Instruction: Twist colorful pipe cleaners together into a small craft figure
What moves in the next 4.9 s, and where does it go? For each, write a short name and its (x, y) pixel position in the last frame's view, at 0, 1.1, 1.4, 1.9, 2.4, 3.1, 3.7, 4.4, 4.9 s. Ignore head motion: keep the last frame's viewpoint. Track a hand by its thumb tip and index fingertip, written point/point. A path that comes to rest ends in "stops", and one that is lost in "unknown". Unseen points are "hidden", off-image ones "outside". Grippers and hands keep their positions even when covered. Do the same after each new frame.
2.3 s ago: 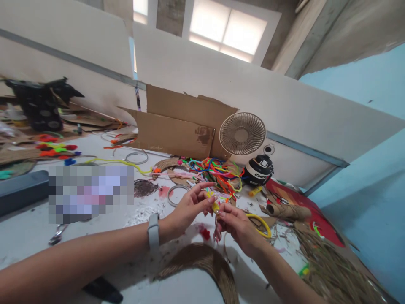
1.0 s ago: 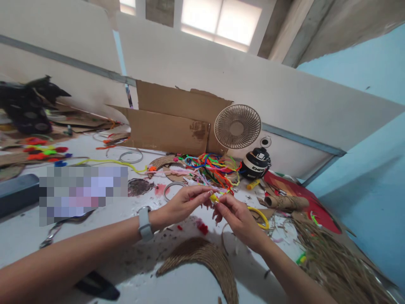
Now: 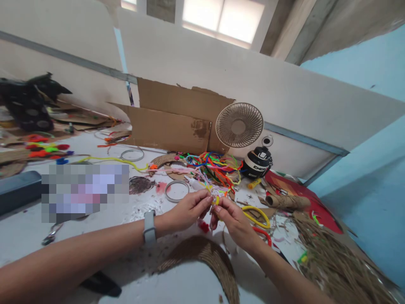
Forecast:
yellow pipe cleaner figure: (216, 202) (215, 209) (214, 207) (211, 196) (214, 203) (209, 216) (216, 208) (218, 221) (222, 221)
left hand: (213, 198)/(207, 209) (213, 205)/(210, 213) (214, 204)/(213, 210) (206, 194)/(206, 197) (212, 201)/(209, 206) (213, 212)/(206, 215) (215, 202)/(209, 204) (217, 215)/(213, 213) (219, 223)/(221, 218)
right hand: (215, 205)/(214, 214) (215, 203)/(216, 208) (215, 202)/(216, 206) (216, 200)/(214, 205) (220, 202)/(218, 207) (214, 218)/(214, 224) (218, 198)/(217, 207) (214, 208)/(217, 218) (216, 209)/(219, 218)

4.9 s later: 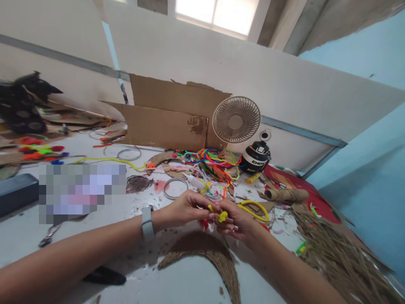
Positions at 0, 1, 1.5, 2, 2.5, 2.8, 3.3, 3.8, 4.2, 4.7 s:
yellow pipe cleaner figure: (220, 215) (212, 195) (212, 195) (211, 194) (212, 196) (214, 194) (214, 195) (213, 198) (213, 199) (215, 194)
left hand: (217, 218)/(220, 213) (211, 195)/(213, 196) (209, 194)/(211, 193) (208, 189)/(207, 190) (208, 196)/(209, 195) (208, 195)/(210, 193) (209, 198)/(208, 199) (211, 196)/(208, 202) (210, 197)/(211, 203) (210, 194)/(209, 198)
right hand: (214, 204)/(218, 212) (217, 194)/(219, 199) (217, 194)/(217, 197) (214, 197)/(218, 196) (214, 197)/(216, 193) (218, 194)/(221, 191) (216, 198)/(217, 192) (213, 202)/(214, 197) (214, 204)/(213, 198) (217, 196)/(221, 193)

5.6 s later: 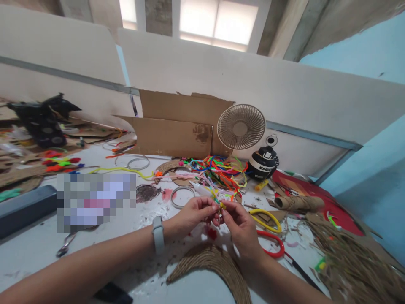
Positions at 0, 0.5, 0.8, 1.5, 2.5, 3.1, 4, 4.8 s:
left hand: (218, 208)/(217, 212) (218, 208)/(216, 212) (211, 208)/(213, 202) (216, 208)/(218, 200) (216, 202)/(212, 211) (220, 211)/(221, 220) (218, 207)/(218, 214) (217, 209)/(216, 217)

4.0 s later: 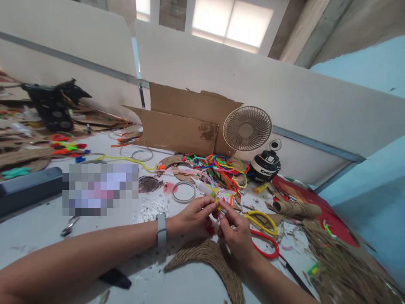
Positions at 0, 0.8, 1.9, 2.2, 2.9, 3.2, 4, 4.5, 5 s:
left hand: (219, 204)/(218, 212) (218, 206)/(216, 214) (217, 206)/(216, 213) (216, 206)/(215, 214) (221, 212)/(218, 208) (219, 212)/(215, 205) (213, 215)/(218, 207) (212, 218)/(216, 212) (215, 216)/(214, 209)
right hand: (220, 215)/(218, 200) (221, 211)/(217, 203) (221, 212)/(215, 206) (222, 213)/(214, 205) (222, 218)/(218, 205) (219, 219)/(216, 208) (221, 219)/(217, 209) (218, 220)/(214, 211) (218, 220)/(213, 212)

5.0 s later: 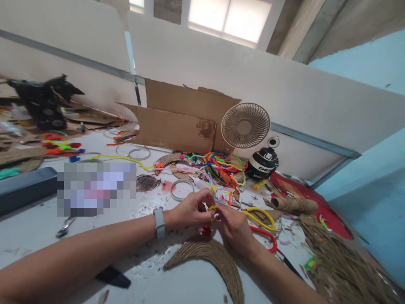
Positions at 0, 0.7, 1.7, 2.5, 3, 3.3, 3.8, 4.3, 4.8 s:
yellow pipe cleaner figure: (213, 208) (216, 206) (220, 219) (221, 210) (217, 215) (218, 217) (218, 210) (221, 205) (220, 206)
left hand: (214, 213)/(213, 207) (217, 207)/(214, 202) (217, 223)/(216, 215) (217, 206)/(216, 214) (218, 208)/(215, 217) (218, 213)/(213, 219) (218, 206)/(216, 214) (218, 203)/(216, 214) (219, 210)/(219, 213)
right hand: (217, 217)/(212, 209) (220, 211)/(213, 208) (225, 205)/(218, 221) (224, 202)/(223, 214) (220, 207)/(219, 219) (219, 207)/(219, 220) (221, 205)/(218, 214) (225, 206)/(223, 215) (224, 208)/(220, 215)

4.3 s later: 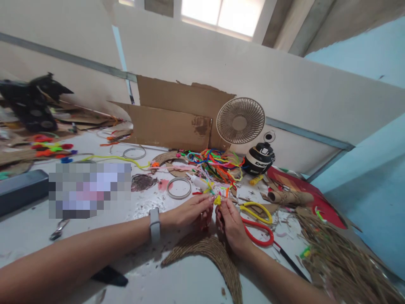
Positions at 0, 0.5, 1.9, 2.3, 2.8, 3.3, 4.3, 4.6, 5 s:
yellow pipe cleaner figure: (218, 201) (217, 202) (214, 207) (214, 206) (217, 203) (214, 203) (214, 211) (220, 202) (219, 205)
left hand: (215, 198)/(213, 209) (216, 206)/(216, 209) (216, 198)/(207, 211) (215, 200)/(212, 210) (216, 211)/(213, 216) (214, 211)/(211, 216) (217, 202)/(213, 216) (218, 214)/(218, 206) (210, 212)/(212, 212)
right hand: (221, 201)/(219, 210) (221, 203)/(217, 210) (216, 207)/(216, 217) (217, 205)/(216, 214) (220, 205)/(217, 213) (217, 205)/(215, 213) (218, 207)/(217, 217) (221, 199)/(226, 211) (219, 206)/(226, 215)

